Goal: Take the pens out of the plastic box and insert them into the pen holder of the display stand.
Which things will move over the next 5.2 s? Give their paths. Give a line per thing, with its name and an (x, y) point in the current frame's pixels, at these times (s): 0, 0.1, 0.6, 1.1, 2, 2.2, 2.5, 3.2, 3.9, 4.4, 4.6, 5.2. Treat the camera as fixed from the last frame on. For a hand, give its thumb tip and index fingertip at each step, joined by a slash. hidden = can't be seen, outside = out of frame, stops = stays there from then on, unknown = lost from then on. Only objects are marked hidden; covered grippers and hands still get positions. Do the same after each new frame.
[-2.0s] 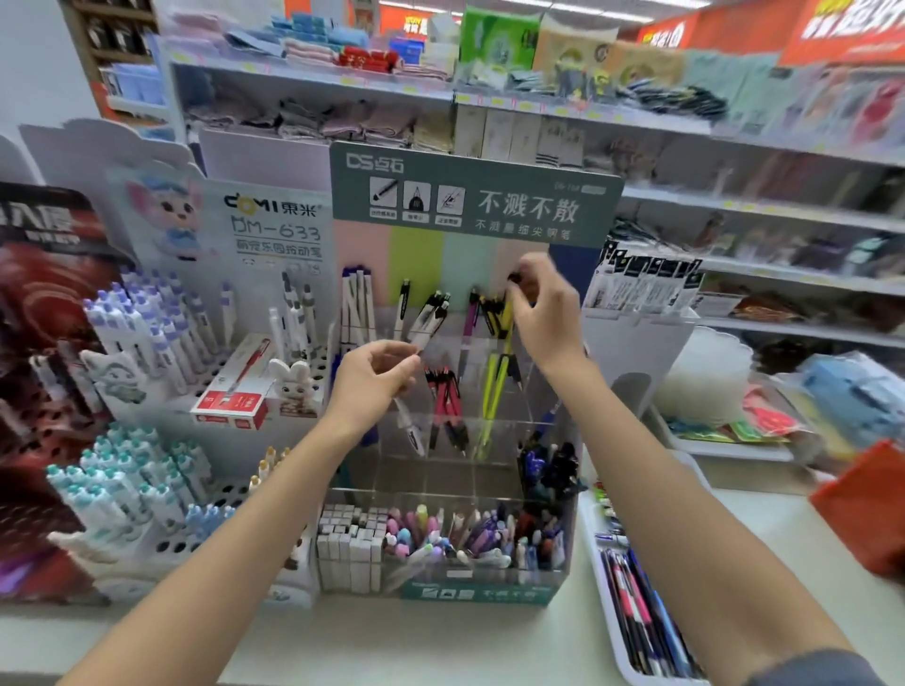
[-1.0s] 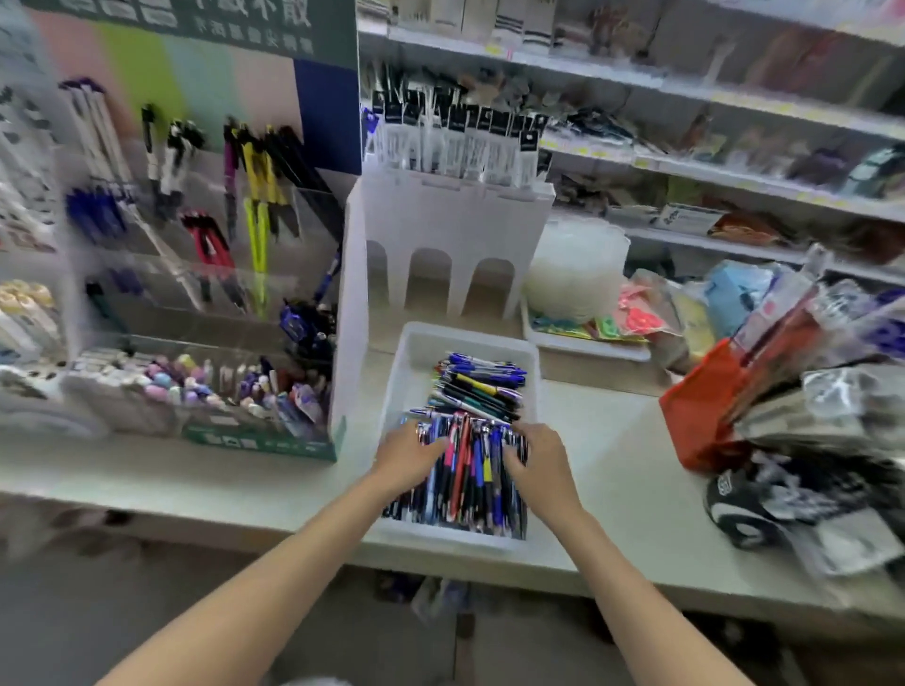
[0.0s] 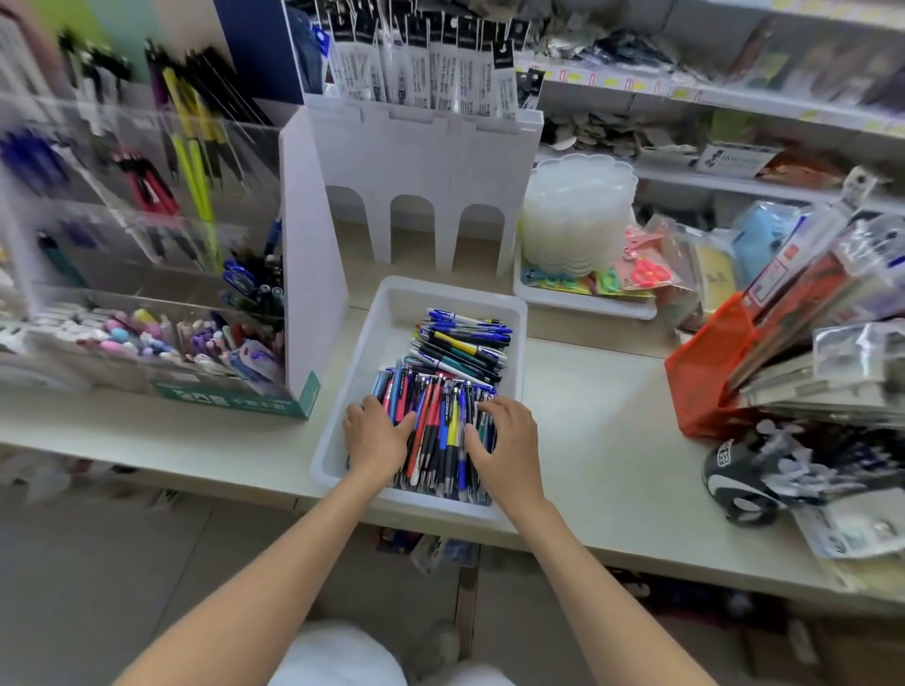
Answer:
bunch of assorted pens: (385, 396) (387, 396) (377, 392) (366, 353) outside outside outside outside (8, 120) (129, 116) (125, 110) (112, 103)
translucent blue pen: hidden hidden hidden hidden (48, 106) outside (21, 176) hidden hidden hidden hidden hidden
translucent blue pen: hidden hidden hidden hidden (29, 203) outside outside outside hidden hidden hidden hidden
black pen: hidden hidden hidden hidden hidden hidden hidden hidden (38, 138) (234, 36) (257, 102) hidden
light blue pen: hidden hidden (375, 375) (348, 333) outside outside outside outside outside (111, 87) (110, 87) (96, 71)
left hand: (409, 414)/(376, 408) (407, 422)/(379, 410) (394, 407)/(383, 400) (392, 358)/(386, 351) (24, 188)/(33, 184) outside outside outside (45, 129)/(46, 115) (157, 121)/(171, 112) (162, 122)/(174, 119) (162, 109)/(169, 104)
right hand: (466, 426)/(479, 405) (466, 426)/(478, 405) (467, 427)/(478, 406) (473, 408)/(476, 385) (49, 79)/(66, 37) outside/(10, 41) (10, 147)/(15, 120) outside (13, 89)/(12, 54) outside (255, 78)/(251, 44) (259, 2)/(271, 6)

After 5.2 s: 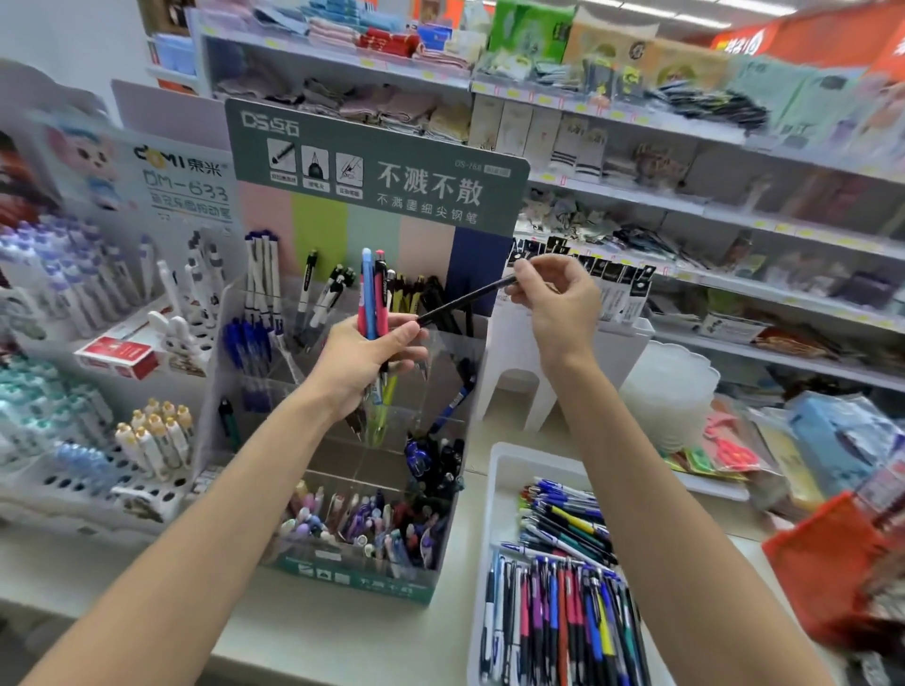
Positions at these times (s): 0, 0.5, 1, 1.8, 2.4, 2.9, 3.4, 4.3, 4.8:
bunch of assorted pens: (373, 322) (360, 279) (385, 316) (312, 328) (272, 352) (277, 359) (276, 350) (253, 318) hidden
slim black pen: (467, 298) (438, 330) hidden hidden hidden hidden hidden hidden hidden
pink and black pen: hidden hidden (396, 298) (380, 304) (342, 385) hidden hidden hidden hidden
white pen with black grip: hidden hidden hidden (326, 317) (285, 345) (287, 360) (350, 335) (299, 303) hidden
light blue pen: (369, 300) (354, 256) (381, 297) (312, 313) (279, 341) (281, 352) (281, 355) (258, 314) (290, 321)
pink and black pen: hidden hidden hidden (299, 318) (264, 340) (266, 344) (266, 339) (241, 306) (206, 332)
left hand: (413, 329)/(415, 324) (405, 285)/(404, 279) (402, 302)/(414, 324) (341, 322)/(359, 327) (286, 355)/(305, 365) (289, 354)/(312, 362) (288, 351)/(314, 351) (265, 319)/(284, 328) (231, 340)/(253, 351)
right hand: (515, 268)/(522, 270) (439, 349)/(434, 310) (493, 276)/(528, 200) (403, 276)/(407, 253) (347, 370)/(349, 347) (355, 353)/(352, 317) (363, 308)/(379, 290) (286, 276)/(292, 253) (305, 293)/(315, 263)

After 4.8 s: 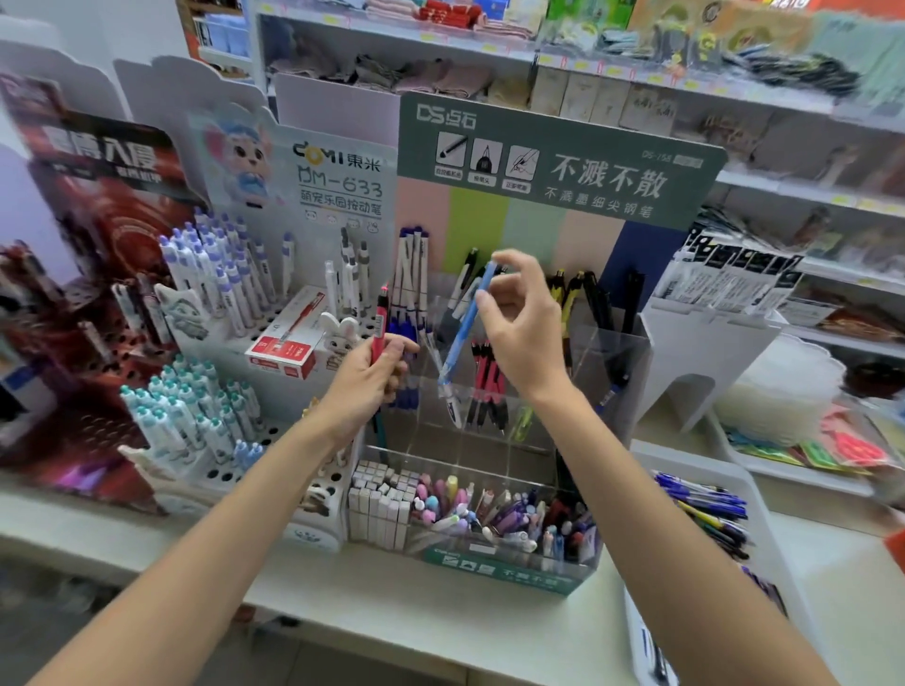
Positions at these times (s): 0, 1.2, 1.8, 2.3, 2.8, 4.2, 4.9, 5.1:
bunch of assorted pens: hidden hidden hidden hidden (664, 589) (668, 575) (710, 513) (664, 467)
light blue pen: (468, 321) (428, 424) stops
pink and black pen: (379, 332) (531, 342) (499, 385) hidden hidden hidden hidden hidden
white pen with patterned grip: hidden hidden hidden hidden hidden hidden (736, 518) (691, 502)
red and black pen: hidden hidden hidden hidden hidden hidden (714, 499) (666, 453)
purple and black pen: hidden hidden hidden hidden hidden hidden (704, 490) (655, 444)
blue pen with black grip: hidden hidden hidden hidden hidden (657, 553) (687, 490) (640, 441)
left hand: (400, 340)/(419, 350) (446, 363)/(451, 355) (444, 380)/(451, 379) (609, 488)/(614, 495) (727, 623)/(635, 574) (687, 610)/(674, 604) (746, 550)/(725, 526) (698, 504)/(677, 479)
right hand: (483, 293)/(494, 262) (545, 314)/(563, 285) (541, 380)/(536, 344) (710, 506)/(697, 482) (771, 627)/(756, 592) (767, 625)/(750, 591) (739, 527)/(735, 474) (698, 478)/(707, 412)

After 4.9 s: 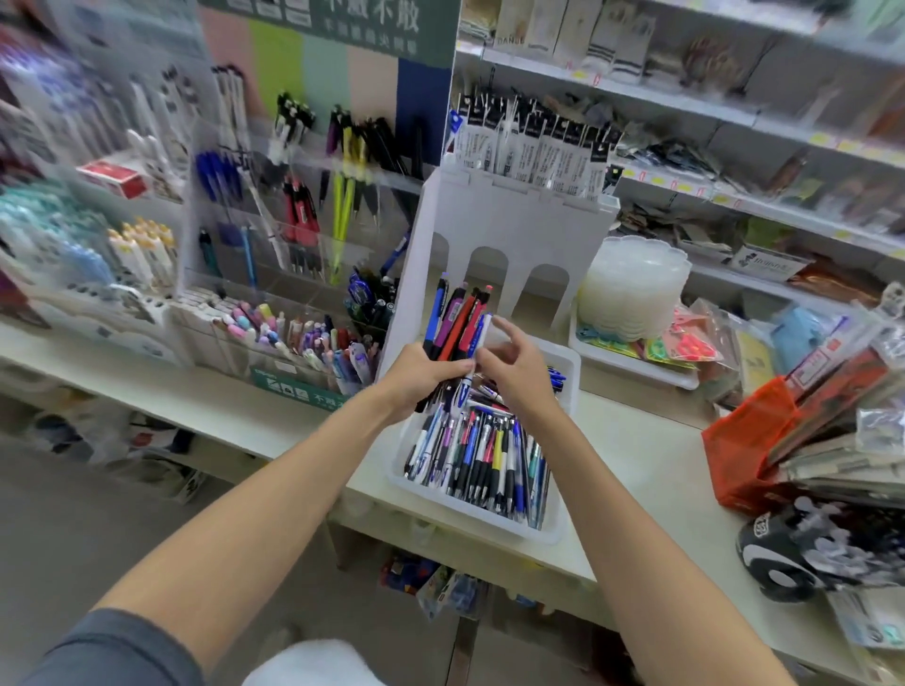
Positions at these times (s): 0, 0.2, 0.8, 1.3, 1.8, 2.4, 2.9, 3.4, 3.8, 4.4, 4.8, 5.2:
bunch of assorted pens: (452, 337) (412, 291) (186, 167) (179, 173) (198, 166) (150, 154) (134, 149) (186, 153) (237, 170) (240, 170) (266, 150) (317, 156)
white pen with patterned grip: (479, 347) (432, 323) (265, 134) (244, 210) hidden hidden hidden hidden hidden hidden hidden hidden
translucent blue pen: hidden (435, 291) (209, 186) (203, 189) (229, 166) (251, 156) (218, 196) hidden hidden hidden hidden hidden
pink and black pen: hidden hidden hidden hidden (218, 152) (174, 136) (160, 135) (212, 140) (316, 154) hidden hidden hidden
black pen: hidden hidden hidden hidden hidden hidden hidden hidden hidden (271, 174) (341, 112) (403, 149)
white pen with patterned grip: hidden hidden hidden hidden hidden hidden hidden hidden hidden hidden (277, 166) (340, 160)
red and black pen: (458, 325) (415, 279) (188, 153) (182, 159) (203, 154) (153, 139) (133, 137) (189, 141) (244, 160) (248, 162) (270, 137) (322, 139)
purple and black pen: (450, 317) (406, 270) (175, 148) (170, 155) (190, 152) (142, 135) (123, 131) (180, 136) (234, 152) hidden hidden hidden
blue pen with black grip: (434, 315) (392, 266) (158, 146) (153, 153) (175, 146) (129, 129) (111, 130) (169, 134) (222, 150) (227, 151) (254, 129) (306, 134)
left hand: (472, 367)/(470, 353) (431, 321)/(430, 307) (206, 192)/(211, 192) (195, 193)/(203, 194) (214, 185)/(223, 181) (171, 170)/(176, 189) (149, 168)/(164, 174) (202, 172)/(209, 171) (251, 190)/(263, 191) (257, 192)/(266, 191) (278, 165)/(292, 168) (331, 170)/(342, 183)
right hand: (477, 351)/(498, 317) (433, 299)/(464, 251) (271, 128)/(285, 73) (249, 190)/(241, 145) (220, 161)/(243, 129) (261, 141)/(280, 109) (214, 174)/(218, 147) (210, 132)/(226, 85) (322, 140)/(336, 97) (265, 158)/(285, 114) (352, 96)/(375, 54) (412, 146)/(412, 104)

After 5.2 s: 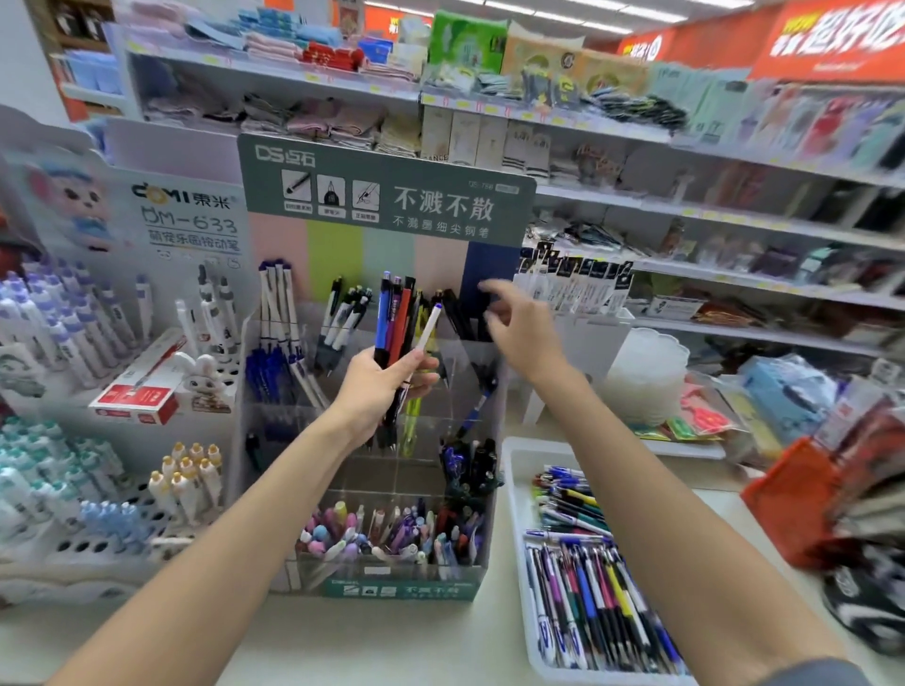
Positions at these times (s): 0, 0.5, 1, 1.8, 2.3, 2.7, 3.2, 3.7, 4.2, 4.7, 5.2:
bunch of assorted pens: (397, 339) (384, 342) (228, 367) (265, 333) (351, 304) (370, 324) (356, 332) (293, 362) (332, 365) (258, 396) (305, 410)
white pen with patterned grip: (423, 339) (414, 350) (324, 385) hidden hidden hidden hidden hidden hidden hidden hidden
black pen: hidden hidden hidden (338, 367) (450, 326) (478, 313) hidden hidden hidden hidden hidden
pink and black pen: hidden hidden hidden hidden (365, 304) (391, 326) (388, 335) (390, 380) hidden hidden hidden
red and black pen: (400, 322) (392, 328) (233, 355) (272, 324) (354, 308) (371, 314) (363, 323) (302, 354) (349, 368) (358, 446) (351, 466)
purple and black pen: hidden hidden hidden hidden hidden hidden hidden hidden hidden (273, 390) (325, 395)
blue pen with black grip: (383, 320) (373, 326) (217, 359) (255, 328) (342, 290) (360, 310) (350, 321) (287, 358) (329, 362) (246, 393) (297, 406)
left hand: (418, 353)/(424, 360) (410, 353)/(415, 353) (259, 382)/(273, 385) (299, 352)/(299, 358) (368, 307)/(380, 324) (389, 335)/(396, 345) (384, 347)/(393, 355) (312, 374)/(329, 393) (346, 385)/(360, 398) (263, 420)/(292, 419) (316, 428)/(334, 426)
right hand: (492, 315)/(484, 277) (419, 334)/(434, 297) (322, 353)/(320, 330) (367, 357)/(389, 356) (446, 342)/(460, 262) (486, 314)/(483, 273) (392, 321)/(401, 281) (391, 372)/(391, 343) (347, 359)/(357, 318) (357, 434)/(364, 397) (341, 406)/(354, 359)

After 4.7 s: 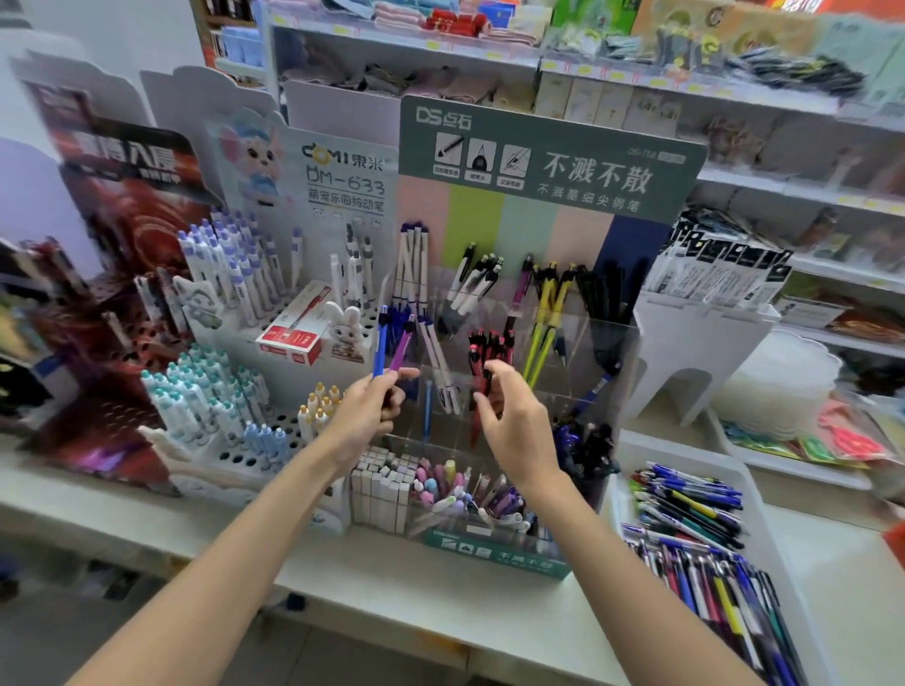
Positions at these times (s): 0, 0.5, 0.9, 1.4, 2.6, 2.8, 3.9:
bunch of assorted pens: (392, 351) (432, 369) hidden hidden hidden hidden hidden
red and black pen: (477, 410) (464, 428) stops
purple and black pen: (402, 347) (448, 357) (512, 303) (549, 251) (510, 280) (510, 280) hidden
blue pen with black grip: (382, 347) (426, 365) (396, 332) (462, 265) (541, 336) (636, 339) hidden
left hand: (394, 373)/(418, 376) (442, 387)/(456, 388) (407, 347)/(423, 355) (456, 296)/(471, 293) (410, 342)/(428, 344) (459, 352)/(477, 356) (681, 551)/(682, 546)
right hand: (477, 398)/(487, 364) (470, 369)/(485, 325) (518, 293)/(548, 265) (549, 250)/(571, 217) (555, 320)/(576, 291) (655, 324)/(684, 302) (772, 594)/(764, 569)

